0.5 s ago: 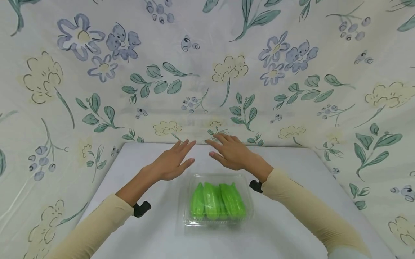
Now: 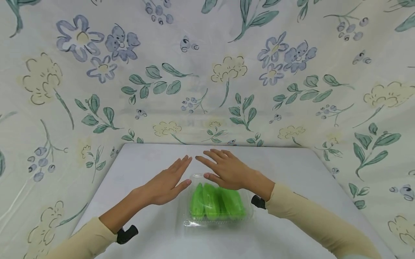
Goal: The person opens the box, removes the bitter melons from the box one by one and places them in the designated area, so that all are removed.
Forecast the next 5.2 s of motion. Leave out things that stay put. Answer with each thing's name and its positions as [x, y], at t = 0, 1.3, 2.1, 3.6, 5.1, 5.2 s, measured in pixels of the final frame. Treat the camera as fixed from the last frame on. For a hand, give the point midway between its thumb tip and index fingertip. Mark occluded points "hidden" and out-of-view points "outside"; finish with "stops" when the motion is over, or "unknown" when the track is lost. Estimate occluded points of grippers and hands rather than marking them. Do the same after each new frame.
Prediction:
left hand: [186, 170] [185, 210] stops
right hand: [197, 167] [186, 210] stops

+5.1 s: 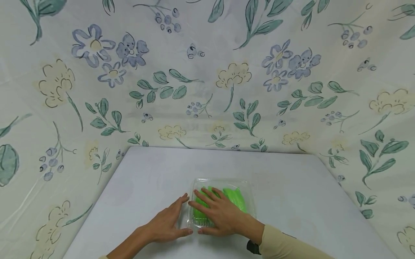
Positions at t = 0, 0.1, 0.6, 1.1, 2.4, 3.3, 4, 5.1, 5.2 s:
left hand: [187, 213] [186, 213] [185, 209] [197, 202] [243, 211] [247, 214] stops

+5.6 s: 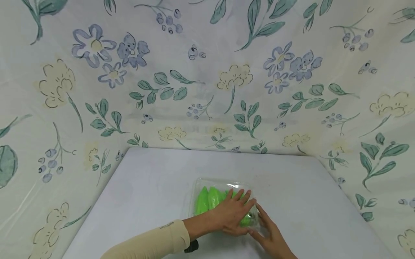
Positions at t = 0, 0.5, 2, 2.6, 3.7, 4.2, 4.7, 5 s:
right hand: [248, 217] [250, 221] [255, 208] [253, 208] [256, 198] [258, 185] [258, 170] [257, 161]

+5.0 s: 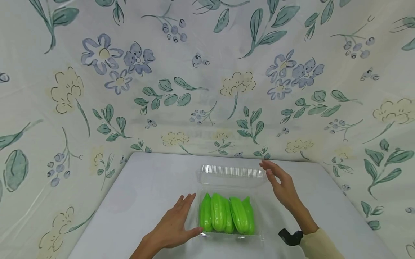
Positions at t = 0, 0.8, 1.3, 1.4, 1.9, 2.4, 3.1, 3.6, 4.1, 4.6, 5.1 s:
right hand: [261, 166] [257, 158] [253, 162] [253, 163] [249, 171] [246, 179] [246, 184] [247, 184] [250, 179] [247, 181] [242, 185]

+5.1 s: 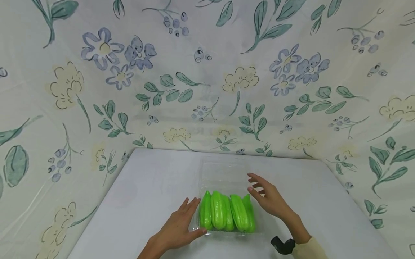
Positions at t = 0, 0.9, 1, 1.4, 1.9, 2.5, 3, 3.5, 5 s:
green bitter melon: [239, 212] [239, 212] [239, 213] [240, 213] [240, 212] [243, 207] [251, 201] [262, 199] [271, 210]
right hand: [243, 182] [228, 199] [228, 201] [227, 208] [231, 206] [235, 201] [244, 195] [256, 192] [265, 203]

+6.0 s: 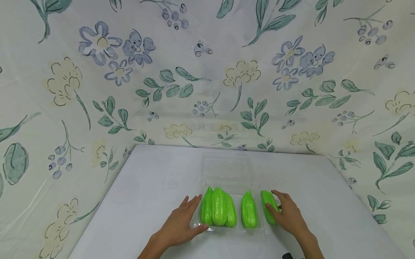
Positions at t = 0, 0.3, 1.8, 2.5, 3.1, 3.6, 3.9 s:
right hand: [265, 198] [265, 196] [233, 192] [217, 194] [210, 200] stops

